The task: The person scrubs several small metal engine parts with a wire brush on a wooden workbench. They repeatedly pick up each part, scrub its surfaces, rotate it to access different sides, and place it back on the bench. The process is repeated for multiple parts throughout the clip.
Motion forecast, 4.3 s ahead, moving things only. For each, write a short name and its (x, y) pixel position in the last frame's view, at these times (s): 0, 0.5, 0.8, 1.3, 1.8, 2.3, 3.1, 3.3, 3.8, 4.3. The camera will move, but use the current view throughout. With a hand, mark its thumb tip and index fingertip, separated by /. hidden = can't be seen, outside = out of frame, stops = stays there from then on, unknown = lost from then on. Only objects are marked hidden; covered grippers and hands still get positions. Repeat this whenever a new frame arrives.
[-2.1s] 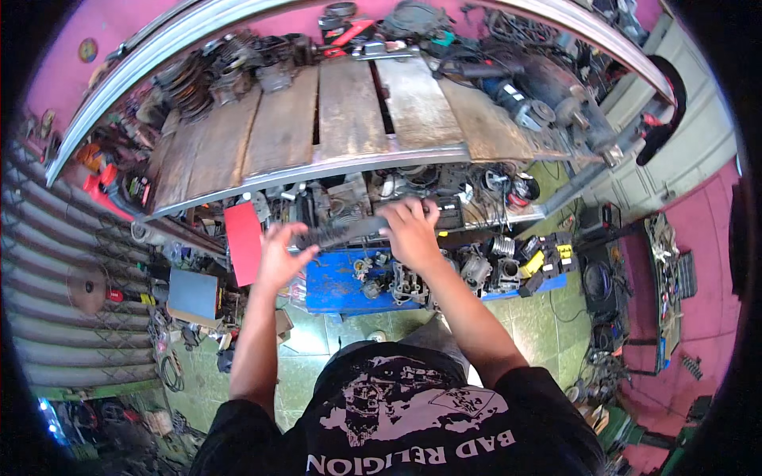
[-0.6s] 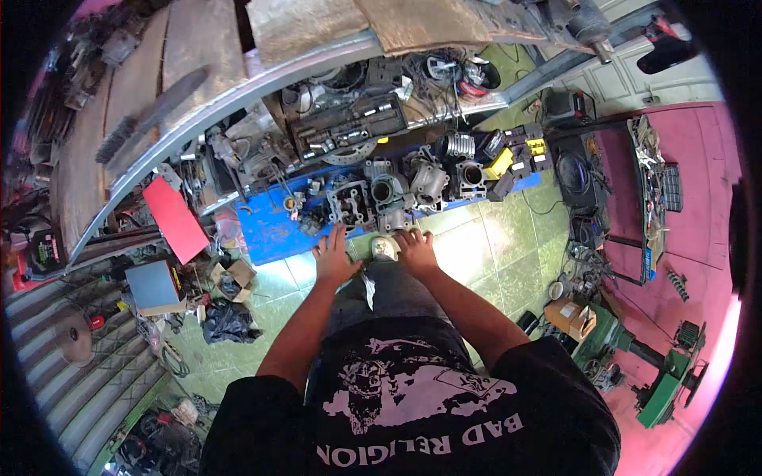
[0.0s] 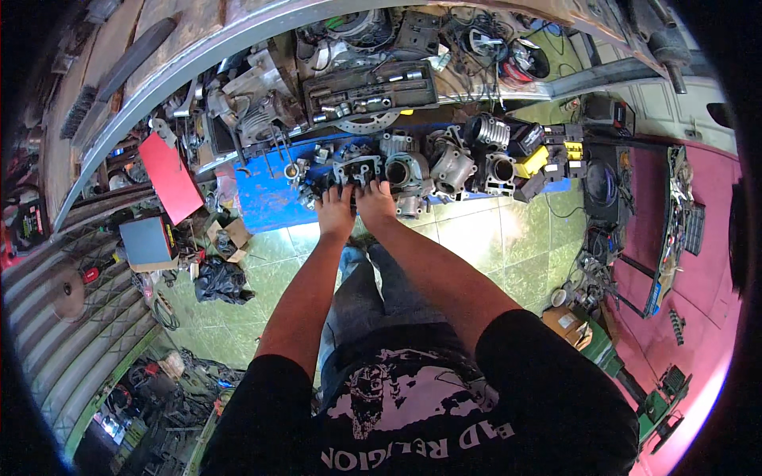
dark long-handled wire brush: (117, 74) (117, 74) (117, 74) (117, 74) (117, 74) (117, 74) (117, 74) (131, 65) (155, 47) (151, 66)
grey metal cylinder head: (360, 175) (358, 175) (359, 180) (323, 218) (132, 224) (55, 234) (47, 185) (54, 171) (54, 171) (50, 177)
left hand: (354, 208)/(349, 185) (352, 204)/(351, 183) (353, 215)/(352, 189) (323, 251)/(322, 228) (173, 255)/(152, 233) (97, 255)/(63, 231) (69, 197)/(46, 161) (65, 180)/(46, 145) (64, 186)/(49, 146) (70, 198)/(45, 155)
right hand: (361, 199)/(362, 192) (363, 198)/(363, 193) (364, 207)/(364, 195) (339, 250)/(334, 234) (192, 245)/(169, 229) (99, 244)/(80, 222) (83, 127)/(68, 101) (151, 78)/(131, 46) (193, 81)/(181, 36) (184, 105)/(184, 65)

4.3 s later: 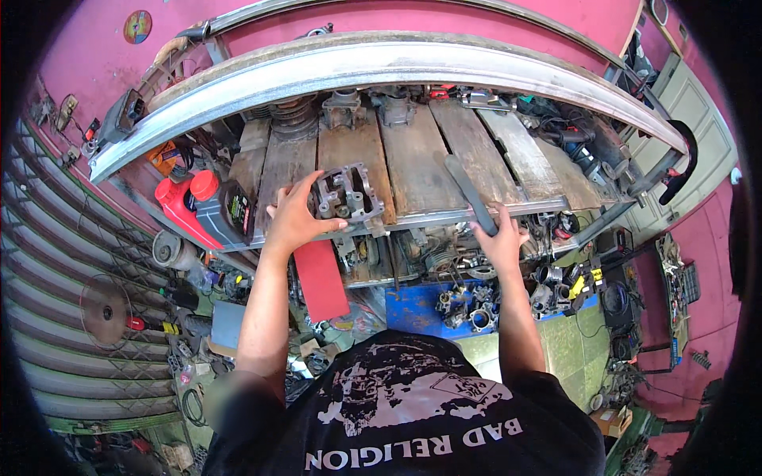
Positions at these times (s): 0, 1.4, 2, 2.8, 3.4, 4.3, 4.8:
dark long-handled wire brush: (472, 195) (372, 185) (371, 179) (382, 208) (393, 198) (401, 205) (404, 203)
grey metal cylinder head: (348, 196) (345, 199) (345, 199) (344, 199) (350, 188) (363, 187) (362, 186)
left hand: (342, 230)/(318, 173) (348, 226)/(325, 170) (348, 226)/(324, 170) (348, 227)/(314, 173) (370, 210)/(316, 183) (355, 213)/(338, 201) (351, 212)/(339, 201)
right hand: (480, 226)/(492, 206) (383, 222)/(384, 192) (382, 219)/(383, 185) (395, 256)/(397, 219) (395, 243)/(404, 210) (404, 242)/(415, 206) (411, 239)/(417, 204)

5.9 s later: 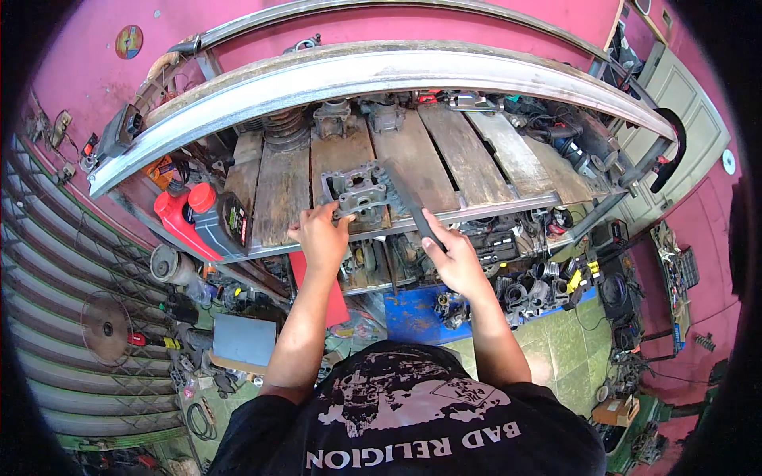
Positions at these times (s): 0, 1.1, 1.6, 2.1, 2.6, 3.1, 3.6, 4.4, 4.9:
dark long-handled wire brush: (413, 207) (372, 200) (387, 185) (358, 192) (345, 201) (390, 204) (383, 208) (406, 202) (398, 216)
left hand: (349, 218)/(334, 206) (348, 220)/(334, 204) (349, 217)/(337, 202) (345, 212)/(337, 202) (341, 217)/(336, 205) (341, 221)/(334, 199) (367, 221)/(356, 206) (355, 219)/(334, 198) (348, 218)/(337, 212)
right hand: (424, 240)/(426, 210) (397, 242)/(390, 204) (397, 230)/(397, 197) (371, 234)/(366, 199) (365, 247)/(359, 214) (398, 251)/(401, 215) (382, 258)/(395, 221) (395, 242)/(420, 211) (389, 260)/(412, 226)

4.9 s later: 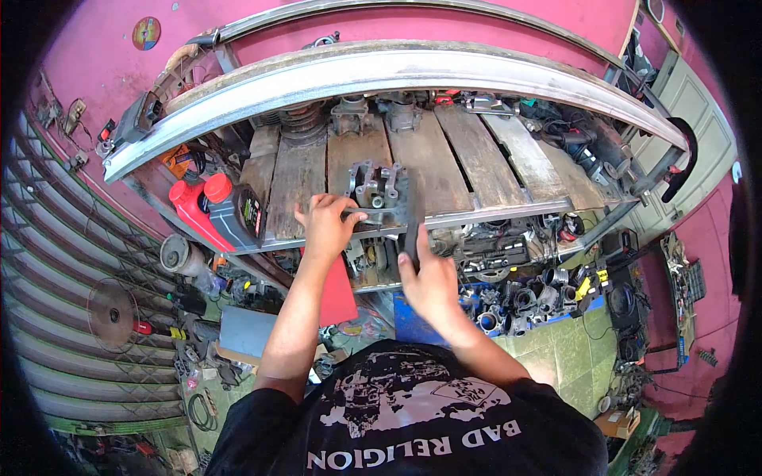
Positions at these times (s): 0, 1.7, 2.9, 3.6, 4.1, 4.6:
dark long-handled wire brush: (414, 214) (408, 200) (393, 193) (421, 193) (406, 204) (418, 193)
grey metal cylinder head: (376, 190) (369, 181) (368, 179) (372, 182) (370, 175) (375, 165)
left hand: (363, 214)/(353, 208) (364, 206)/(348, 184) (344, 199)/(346, 187) (344, 200)/(346, 185) (361, 178)/(362, 163) (368, 190)/(365, 149)
right hand: (403, 258)/(427, 225) (400, 233)/(425, 198) (382, 218)/(412, 184) (414, 231)/(438, 189) (411, 251)/(427, 201) (415, 238)/(435, 190)

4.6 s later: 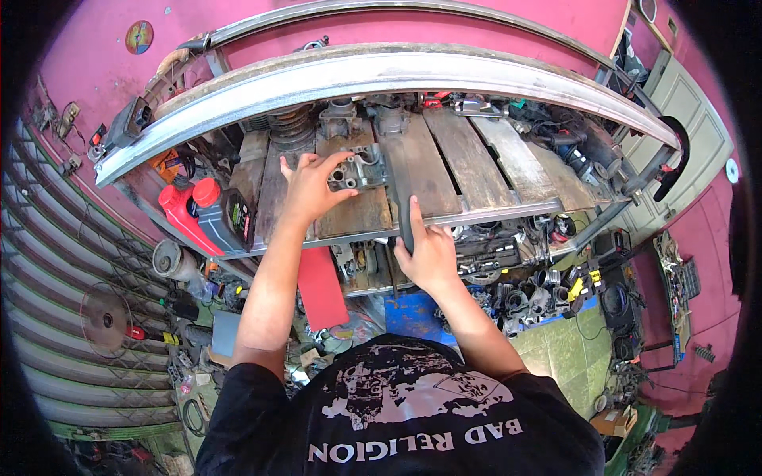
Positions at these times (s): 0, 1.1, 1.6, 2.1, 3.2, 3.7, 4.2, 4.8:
dark long-handled wire brush: (402, 196) (372, 201) (360, 191) (399, 167) (364, 205) (394, 214) (407, 211) (360, 196)
grey metal cylinder head: (360, 170) (360, 181) (368, 168) (361, 173) (361, 166) (355, 168) (338, 181) (313, 192)
left hand: (354, 195)/(350, 154) (349, 209)/(343, 167) (349, 197)/(340, 158) (355, 202)/(348, 161) (346, 193)/(331, 161) (350, 197)/(329, 165) (328, 212)/(311, 181) (316, 229)/(276, 180)
right hand: (401, 242)/(419, 194) (377, 248)/(389, 198) (366, 241)/(376, 192) (392, 214)/(411, 168) (378, 249)/(379, 200) (400, 262)/(413, 218) (409, 239)/(423, 206) (371, 248)/(375, 201)

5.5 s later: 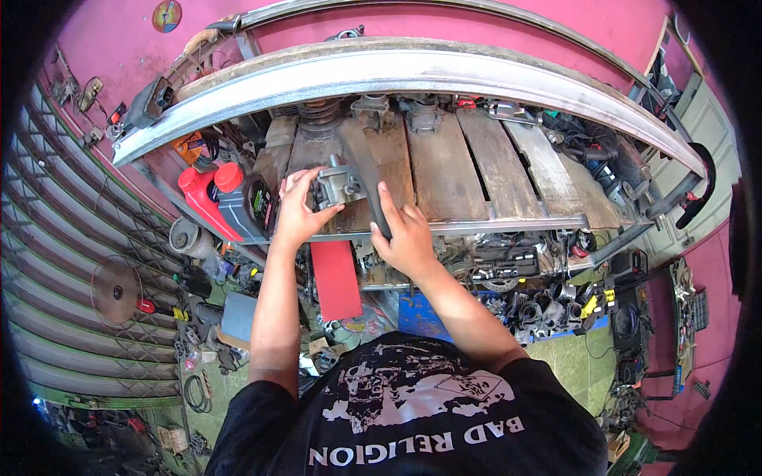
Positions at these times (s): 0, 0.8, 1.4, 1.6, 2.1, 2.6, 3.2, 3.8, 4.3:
dark long-handled wire brush: (369, 176) (385, 223) (343, 200) (346, 196) (371, 233) (380, 189) (377, 194) (381, 190) (413, 227)
grey metal cylinder head: (339, 184) (345, 178) (342, 182) (345, 180) (346, 174) stops
left hand: (336, 207)/(323, 168) (340, 206)/(322, 168) (336, 207)/(319, 166) (337, 206)/(320, 166) (342, 204)/(320, 166) (342, 205)/(319, 165) (346, 205)/(321, 165) (344, 209)/(322, 170) (342, 202)/(340, 152)
right hand: (378, 229)/(384, 184) (390, 271)/(399, 227) (344, 255)/(363, 207) (345, 251)/(367, 200) (372, 280)/(395, 235) (358, 208)/(395, 189) (356, 230)/(395, 197) (361, 219)/(400, 187) (404, 252)/(425, 222)

